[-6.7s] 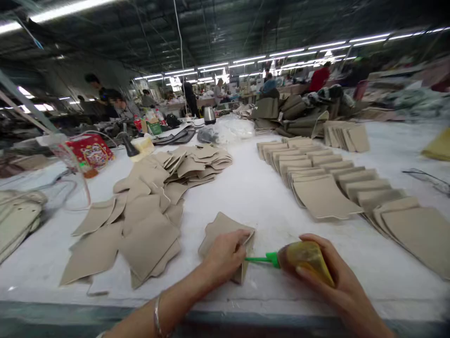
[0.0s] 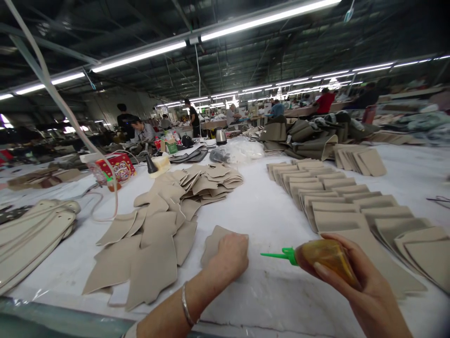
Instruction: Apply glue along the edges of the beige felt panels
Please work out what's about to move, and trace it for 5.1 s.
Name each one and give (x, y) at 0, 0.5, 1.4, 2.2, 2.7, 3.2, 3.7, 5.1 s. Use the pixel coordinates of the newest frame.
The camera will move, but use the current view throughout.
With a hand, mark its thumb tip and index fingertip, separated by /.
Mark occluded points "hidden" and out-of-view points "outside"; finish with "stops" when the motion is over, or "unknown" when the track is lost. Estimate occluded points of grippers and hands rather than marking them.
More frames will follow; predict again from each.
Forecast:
glue bottle with green nozzle: (323, 260) (292, 255) (294, 255) (294, 259) (293, 251) (296, 271) (294, 277) (300, 273)
beige felt panel: (224, 250) (223, 260) (224, 258) (224, 260) stops
left hand: (241, 254)/(243, 250) (238, 263)/(249, 251) (242, 265)/(247, 265) (242, 266)/(249, 261) (242, 266)/(248, 259) (240, 268)/(248, 256) stops
right hand: (318, 261)/(323, 237) (283, 258)/(289, 234) (286, 256)/(293, 236) (289, 259)/(293, 240) (290, 255)/(296, 238) (290, 269)/(294, 250) (290, 280)/(293, 258) (295, 278)/(300, 255)

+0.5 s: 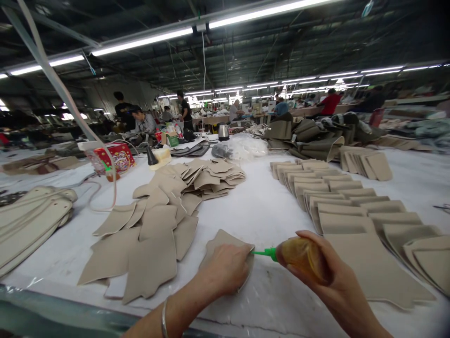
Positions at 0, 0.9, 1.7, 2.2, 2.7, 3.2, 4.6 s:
glue bottle with green nozzle: (301, 257) (302, 256) (301, 261) (300, 253) (303, 273) (301, 279) (307, 275)
left hand: (241, 262)/(252, 249) (245, 263)/(249, 263) (245, 264)/(251, 259) (245, 264)/(251, 258) (243, 266)/(251, 254) stops
right hand: (291, 259)/(298, 235) (294, 258)/(301, 237) (296, 260)/(301, 241) (297, 257)/(303, 239) (297, 271)/(300, 251) (297, 282)/(300, 259) (303, 281)/(307, 257)

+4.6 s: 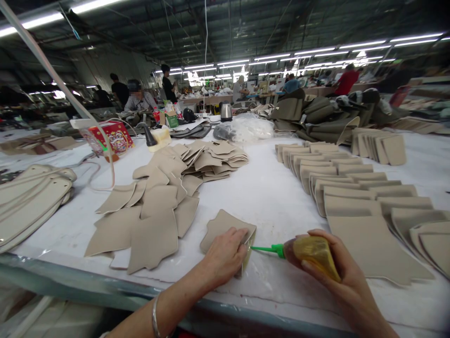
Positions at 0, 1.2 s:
glue bottle with green nozzle: (309, 254) (306, 266)

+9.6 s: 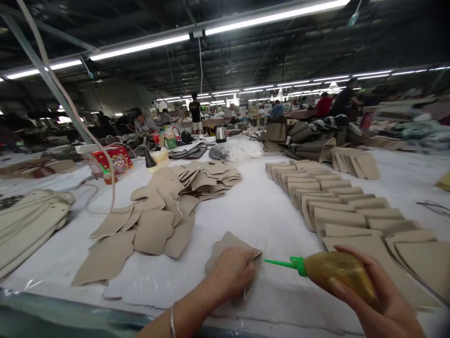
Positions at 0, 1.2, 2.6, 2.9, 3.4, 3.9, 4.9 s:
glue bottle with green nozzle: (339, 276) (312, 265) (311, 285) (311, 296) (312, 296) (311, 302) (315, 275)
right hand: (326, 275)/(332, 249) (302, 267)/(309, 246) (305, 280)/(308, 257) (306, 289)/(308, 263) (306, 300)/(309, 273) (308, 301)/(309, 273) (309, 275)/(314, 255)

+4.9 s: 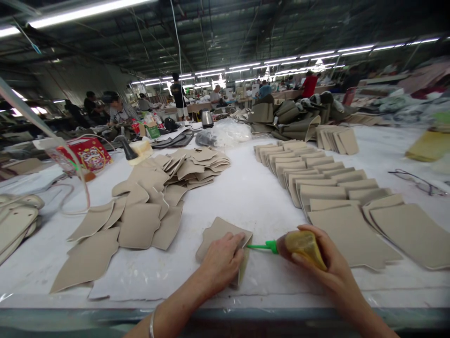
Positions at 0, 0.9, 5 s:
glue bottle with green nozzle: (301, 248) (300, 246) (384, 258)
right hand: (295, 249)/(300, 229) (295, 249)/(301, 229) (412, 253)/(380, 242)

